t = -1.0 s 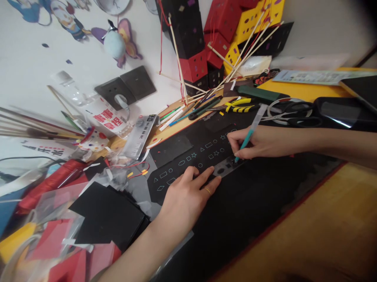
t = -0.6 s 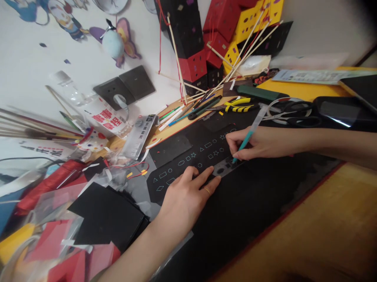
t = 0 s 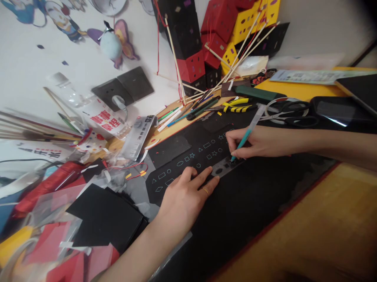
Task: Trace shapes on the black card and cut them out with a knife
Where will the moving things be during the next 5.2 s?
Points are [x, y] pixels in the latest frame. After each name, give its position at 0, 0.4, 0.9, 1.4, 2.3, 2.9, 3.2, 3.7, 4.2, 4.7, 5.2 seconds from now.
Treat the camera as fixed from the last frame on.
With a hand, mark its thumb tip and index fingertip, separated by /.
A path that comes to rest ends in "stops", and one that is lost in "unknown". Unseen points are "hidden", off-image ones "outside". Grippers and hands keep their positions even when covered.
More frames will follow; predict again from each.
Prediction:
teal gel pen: [248, 132] [249, 132] [289, 154] [303, 179] [308, 193] [306, 196] [307, 197] [308, 198] [305, 199] [306, 200] [309, 203]
translucent shape stencil ruler: [217, 170] [218, 170] [222, 177] [222, 186] [222, 186] [225, 184] [225, 184] [221, 188] [221, 184] [221, 185] [224, 182]
left hand: [202, 187]/[218, 176] [204, 188]/[218, 177] [211, 196]/[222, 184] [213, 207]/[224, 194] [213, 207]/[223, 195] [215, 207]/[227, 192] [216, 206]/[227, 192] [214, 209]/[220, 197] [218, 204]/[224, 191] [214, 202]/[227, 190] [212, 202]/[228, 190]
right hand: [234, 155]/[237, 154] [234, 154]/[238, 153] [255, 155]/[249, 146] [265, 173]/[252, 167] [269, 181]/[259, 180] [267, 174]/[258, 173] [268, 174]/[259, 174] [268, 183]/[257, 185] stops

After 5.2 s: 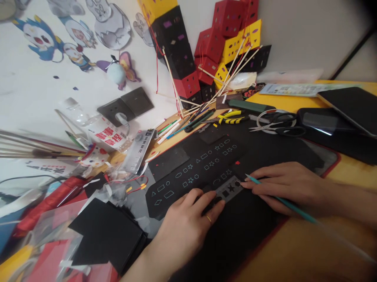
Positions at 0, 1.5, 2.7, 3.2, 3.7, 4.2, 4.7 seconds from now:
teal gel pen: [300, 212] [268, 166] [239, 172] [231, 172] [238, 176] [260, 154] [280, 182]
translucent shape stencil ruler: [221, 193] [220, 196] [216, 201] [216, 201] [217, 199] [222, 194] [222, 195]
right hand: [263, 192]/[250, 193] [235, 178]/[246, 180] [222, 187]/[234, 186] [217, 182]/[225, 184] [220, 183]/[229, 185] [226, 168]/[231, 171] [241, 188]/[247, 189]

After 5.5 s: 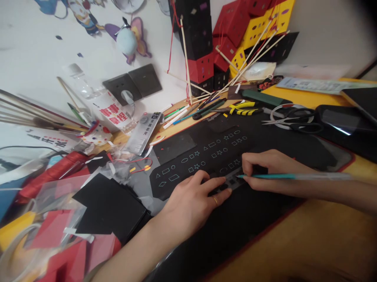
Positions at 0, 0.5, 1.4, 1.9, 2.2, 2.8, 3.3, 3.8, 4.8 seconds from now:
teal gel pen: [292, 176] [295, 176] [290, 167] [264, 148] [261, 146] [262, 146] [260, 147] stops
right hand: [247, 178]/[255, 178] [248, 177]/[256, 178] [248, 177]/[253, 176] [245, 172]/[249, 170] [244, 171]/[248, 169] [245, 172]/[247, 170] [244, 174]/[247, 171] stops

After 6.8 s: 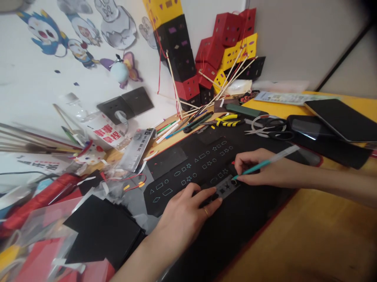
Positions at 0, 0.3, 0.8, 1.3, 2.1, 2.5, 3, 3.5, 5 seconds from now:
teal gel pen: [265, 163] [266, 163] [259, 164] [245, 160] [262, 144] [274, 164] [267, 139] [283, 77] [346, 83]
translucent shape stencil ruler: [219, 191] [218, 191] [218, 191] [219, 192] [219, 192] [218, 182] [188, 159] [213, 92] [259, 71]
left hand: [207, 209]/[223, 200] [206, 209]/[224, 199] [206, 209]/[223, 200] [206, 209]/[222, 200] [206, 208]/[222, 200] [204, 206]/[218, 191] [176, 184]/[201, 166] [137, 163]/[153, 153] [199, 134]/[196, 136]
right hand: [239, 178]/[244, 177] [244, 178]/[245, 179] [241, 178]/[244, 180] [235, 176]/[238, 177] [235, 167]/[237, 168] [243, 172]/[231, 162] [212, 152]/[191, 134] [237, 79]/[240, 75] [307, 73]/[317, 69]

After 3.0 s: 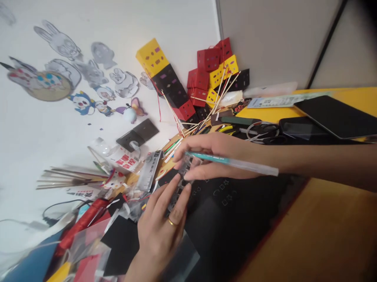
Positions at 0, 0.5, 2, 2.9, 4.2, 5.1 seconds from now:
teal gel pen: [229, 162] [250, 101] [314, 91] [273, 160] [287, 202] [266, 218]
translucent shape stencil ruler: [180, 182] [199, 119] [236, 92] [220, 198] [193, 224] [211, 207]
black card with traced shapes: [203, 190] [203, 190] [199, 185] [208, 175] stops
left hand: [178, 201]/[190, 185] [146, 187]/[158, 177] [198, 151]/[197, 153] [237, 281]/[242, 278] [173, 258]/[185, 235] [209, 225]/[213, 211]
right hand: [189, 178]/[176, 165] [215, 107]/[217, 103] [278, 87]/[284, 84] [238, 169]/[238, 161] [251, 188]/[240, 179] [245, 208]/[233, 205]

